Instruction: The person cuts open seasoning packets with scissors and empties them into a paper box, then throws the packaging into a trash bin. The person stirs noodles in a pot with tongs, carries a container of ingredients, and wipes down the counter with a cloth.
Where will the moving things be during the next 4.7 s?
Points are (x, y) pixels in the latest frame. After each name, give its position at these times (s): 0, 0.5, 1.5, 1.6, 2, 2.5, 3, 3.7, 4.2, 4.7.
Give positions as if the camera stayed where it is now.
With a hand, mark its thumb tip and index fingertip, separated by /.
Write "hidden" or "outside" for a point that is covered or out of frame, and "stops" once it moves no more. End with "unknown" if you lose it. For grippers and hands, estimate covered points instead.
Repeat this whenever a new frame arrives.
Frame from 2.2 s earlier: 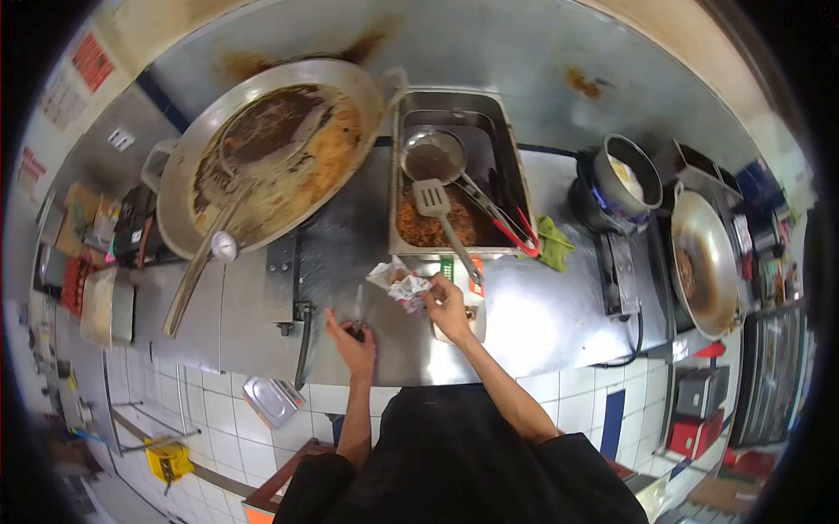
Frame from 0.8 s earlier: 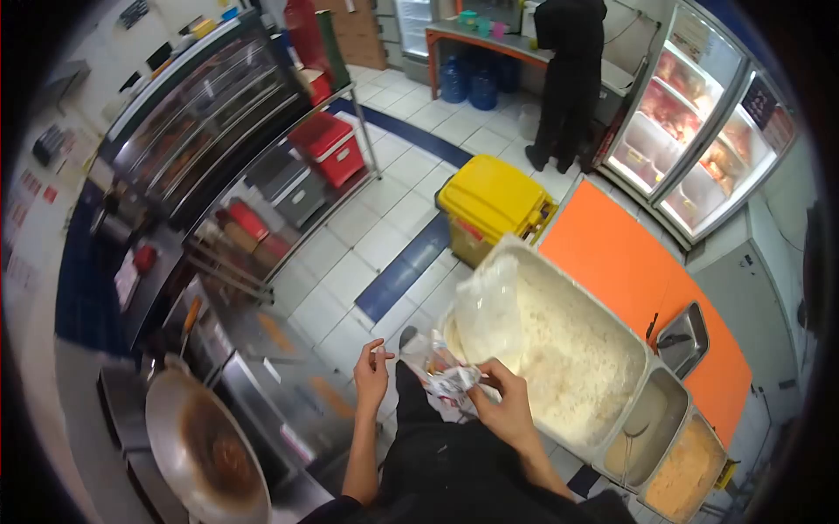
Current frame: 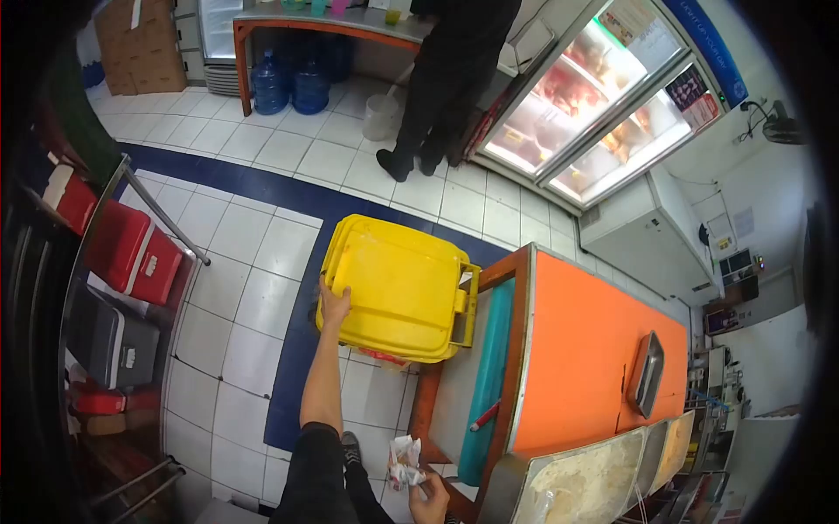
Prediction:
crumpled seasoning packets: (405, 462) (392, 404) hidden hidden hidden hidden hidden hidden hidden hidden
yellow trash bin lid: (393, 287) (430, 259) (641, 495) hidden hidden hidden hidden hidden hidden hidden
left hand: (348, 290)/(322, 277) (464, 261)/(448, 234) unknown
right hand: (411, 486)/(420, 476) (386, 416)/(392, 412) unknown

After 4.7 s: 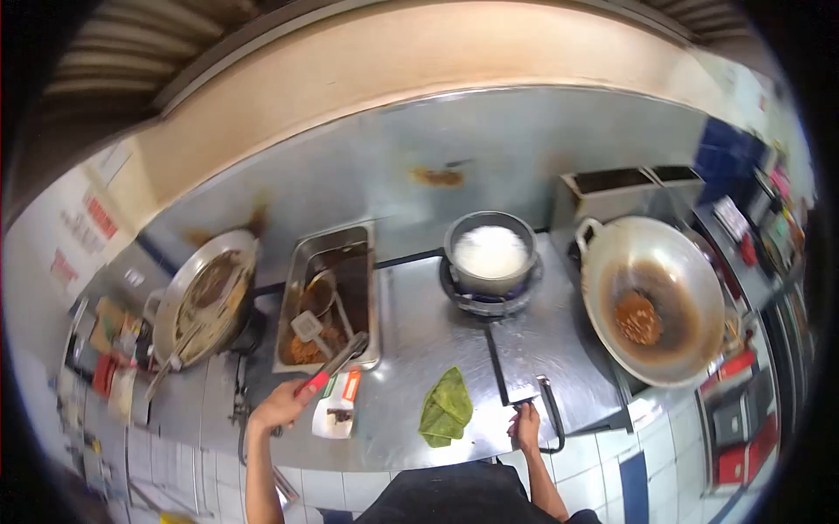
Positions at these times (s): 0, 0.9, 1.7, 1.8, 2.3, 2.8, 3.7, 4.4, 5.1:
green cloth: (446, 407) (446, 407) (444, 407) (437, 402) (404, 297) (408, 361) (434, 406) stops
red-handled metal tongs: (332, 368) (328, 342) (300, 363) (303, 372) (296, 366) (297, 368) (487, 265) (489, 251) (494, 252)
left hand: (316, 389)/(313, 397) (311, 354)/(299, 362) (299, 390)/(284, 374) (305, 397)/(288, 381) (303, 402)/(288, 389) (302, 397)/(290, 384) (480, 266)/(454, 262) (481, 261)/(463, 255) (489, 262)/(473, 255)
right hand: (527, 403)/(517, 409) (527, 402)/(518, 411) (452, 426)/(466, 404) (429, 419)/(441, 393) (390, 305)/(397, 286) (410, 372)/(402, 360) (555, 425)/(552, 423) (565, 421)/(559, 420) (570, 419)/(565, 420)

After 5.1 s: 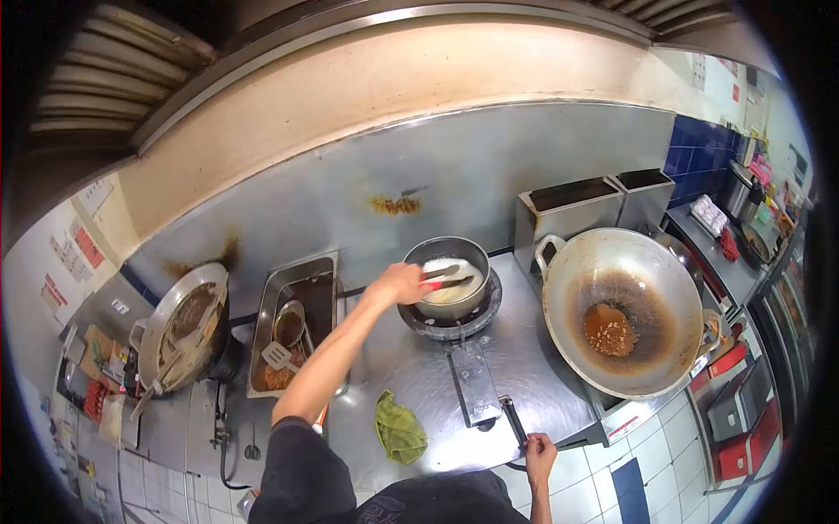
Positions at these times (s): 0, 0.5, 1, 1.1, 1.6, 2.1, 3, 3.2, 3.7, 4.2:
red-handled metal tongs: (437, 279) (416, 287) (415, 301) (414, 299) (413, 304) (288, 357) (305, 364) stops
left hand: (431, 289)/(417, 283) (403, 305)/(399, 292) (402, 321)/(391, 307) (402, 319)/(391, 304) (396, 328)/(388, 317) (284, 358)/(274, 370) (257, 507)/(252, 495) outside outside outside
right hand: (533, 438)/(528, 439) (485, 425)/(486, 433) (485, 428)/(492, 434) (484, 428)/(492, 434) (482, 428)/(487, 435) (502, 438)/(504, 437) (302, 495)/(309, 497) (239, 518)/(245, 519) (181, 498)/(184, 499) (140, 510)/(140, 507)

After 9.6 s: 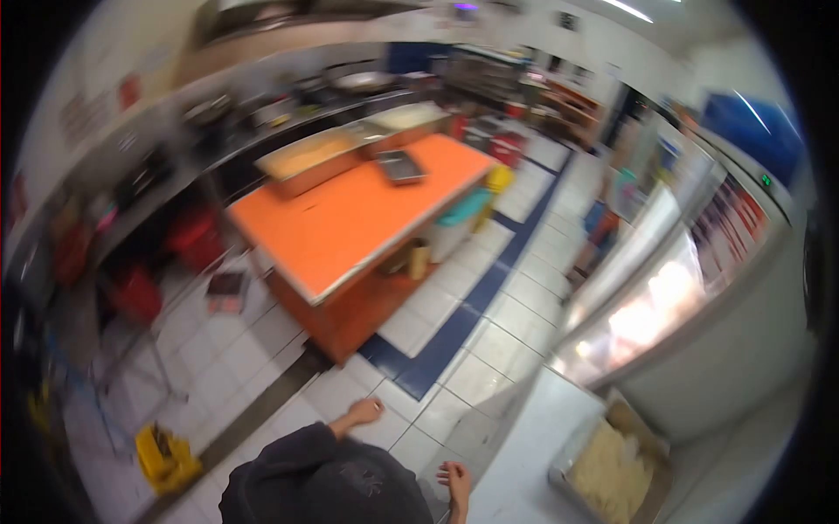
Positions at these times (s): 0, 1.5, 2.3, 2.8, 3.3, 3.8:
left hand: (380, 410)/(378, 409) (162, 289)/(163, 293) (221, 179)/(222, 182) (262, 148)/(263, 150) (300, 111)/(301, 111) (306, 108)/(306, 108)
right hand: (450, 462)/(444, 463) (188, 226)/(190, 227) (236, 176)/(234, 179) (274, 152)/(272, 154) (310, 125)/(310, 128) (328, 102)/(327, 104)

